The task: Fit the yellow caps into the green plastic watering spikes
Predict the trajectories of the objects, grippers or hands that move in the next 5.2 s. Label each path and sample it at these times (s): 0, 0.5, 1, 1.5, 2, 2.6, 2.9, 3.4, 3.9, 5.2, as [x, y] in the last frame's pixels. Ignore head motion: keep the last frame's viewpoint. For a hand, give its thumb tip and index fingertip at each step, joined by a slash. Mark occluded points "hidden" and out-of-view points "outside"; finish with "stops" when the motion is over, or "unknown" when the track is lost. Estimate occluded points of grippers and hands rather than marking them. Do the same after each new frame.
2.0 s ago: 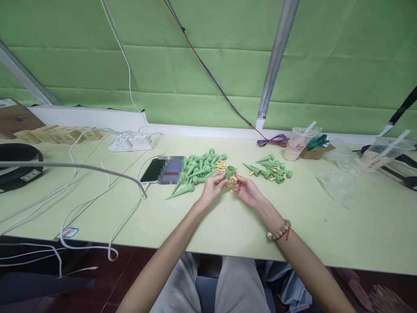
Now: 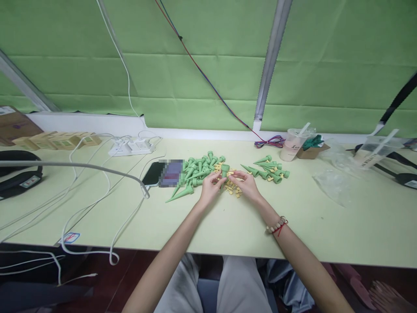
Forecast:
left hand: [227, 178]/[226, 173] [228, 178]/[227, 177] [232, 179]/[230, 181] [232, 177]/[231, 176] [227, 174]/[228, 183] [224, 174]/[227, 185] [222, 173]/[225, 184] [225, 174]/[224, 185] [230, 178]/[227, 190] [225, 174]/[227, 184]
right hand: [228, 177]/[230, 174] [229, 177]/[230, 175] [233, 178]/[231, 176] [231, 175]/[234, 175] [231, 180]/[229, 177] [232, 177]/[227, 176] [229, 179]/[225, 175] [231, 179]/[226, 177] [231, 172]/[231, 176] [229, 177]/[231, 185]

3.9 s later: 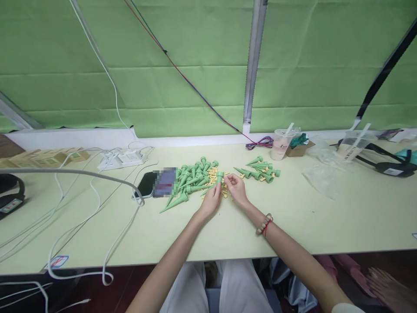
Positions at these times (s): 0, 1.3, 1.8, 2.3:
left hand: [223, 183]/[221, 195] [218, 179]/[221, 189] [216, 182]/[218, 188] [212, 178]/[216, 189]
right hand: [224, 177]/[224, 181] [222, 181]/[225, 189] [222, 178]/[225, 190] [219, 182]/[219, 180]

